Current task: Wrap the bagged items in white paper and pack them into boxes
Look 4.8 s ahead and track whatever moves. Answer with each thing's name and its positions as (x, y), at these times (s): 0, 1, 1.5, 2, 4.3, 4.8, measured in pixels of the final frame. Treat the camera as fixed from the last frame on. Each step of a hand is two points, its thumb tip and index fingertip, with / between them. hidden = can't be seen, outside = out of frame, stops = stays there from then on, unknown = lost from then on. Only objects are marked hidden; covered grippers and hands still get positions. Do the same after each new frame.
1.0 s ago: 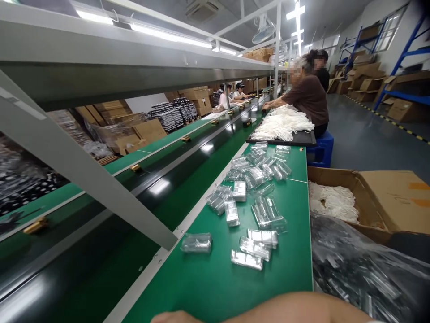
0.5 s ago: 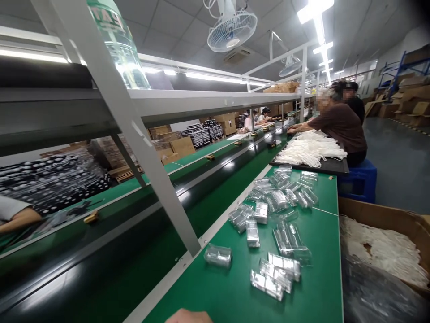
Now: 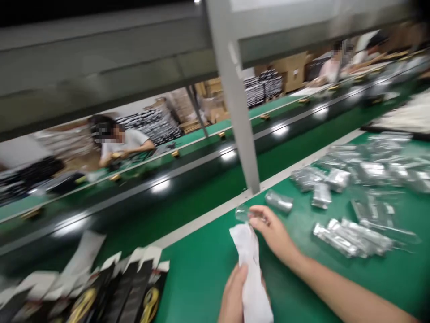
white-wrapped handheld fan: hidden (201, 274) (222, 270) (227, 259) (197, 204) (197, 204)
white-wrapped handheld fan: (82, 257) (82, 257) (82, 257) (82, 257) (140, 223) (155, 225)
black printed fan box: (153, 294) (153, 294) (153, 294) (193, 291) (192, 219) (192, 219)
clear plastic tray: (245, 214) (237, 269) (247, 253) (249, 241) hidden hidden
right hand: (252, 220)/(250, 212) (239, 278)/(233, 253) (248, 258)/(245, 247) (249, 241)/(245, 233) unknown

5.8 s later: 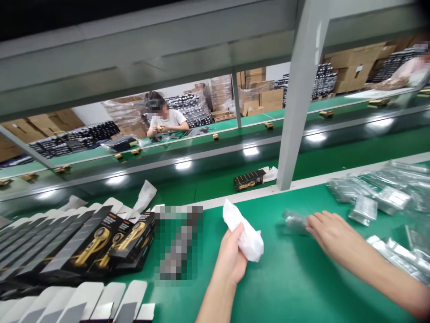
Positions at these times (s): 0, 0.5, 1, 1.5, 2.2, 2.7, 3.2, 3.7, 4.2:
white-wrapped handheld fan: (243, 231) (245, 233) (247, 235) (241, 230) (245, 228) (258, 226) (269, 219) (280, 234) (263, 245)
black printed fan box: (180, 244) (180, 244) (180, 244) (180, 244) (180, 244) (180, 244) (194, 249) (221, 249) (226, 254)
clear plastic tray: hidden hidden (306, 206) (249, 233) (253, 237) (265, 230) (275, 223) (288, 234) (268, 242)
left hand: (244, 224)/(244, 224) (251, 238)/(242, 222) (253, 240)/(243, 223) (259, 242)/(245, 224) (252, 234)/(247, 220) (249, 239)/(242, 220) (203, 246)/(198, 232) (220, 245)/(219, 231) (235, 273)/(223, 239)
right hand: (309, 230)/(315, 237) (309, 219)/(309, 222) (314, 214)/(316, 217) (254, 242)/(255, 250) (260, 253)/(257, 255) (265, 235)/(260, 222) (275, 219)/(270, 215) (286, 231)/(282, 230) (271, 240)/(267, 246)

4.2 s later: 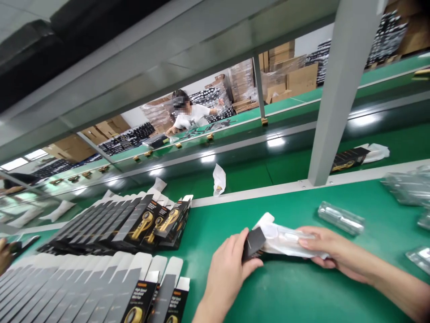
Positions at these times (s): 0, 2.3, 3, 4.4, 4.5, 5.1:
white-wrapped handheld fan: (290, 242) (353, 170) stops
white-wrapped handheld fan: (219, 179) (247, 199) (267, 231) (282, 221) (286, 224) (289, 227)
black printed fan box: (250, 247) (284, 173) stops
black printed fan box: (171, 220) (171, 220) (171, 220) (171, 220) (170, 222) (207, 227)
stack of clear plastic trays: (341, 219) hidden (332, 223) (335, 241) stops
left hand: (260, 264)/(247, 231) (252, 189)/(254, 193) (261, 220)/(262, 215) (217, 210)/(207, 201) (192, 207)/(185, 204) (214, 236)/(203, 217)

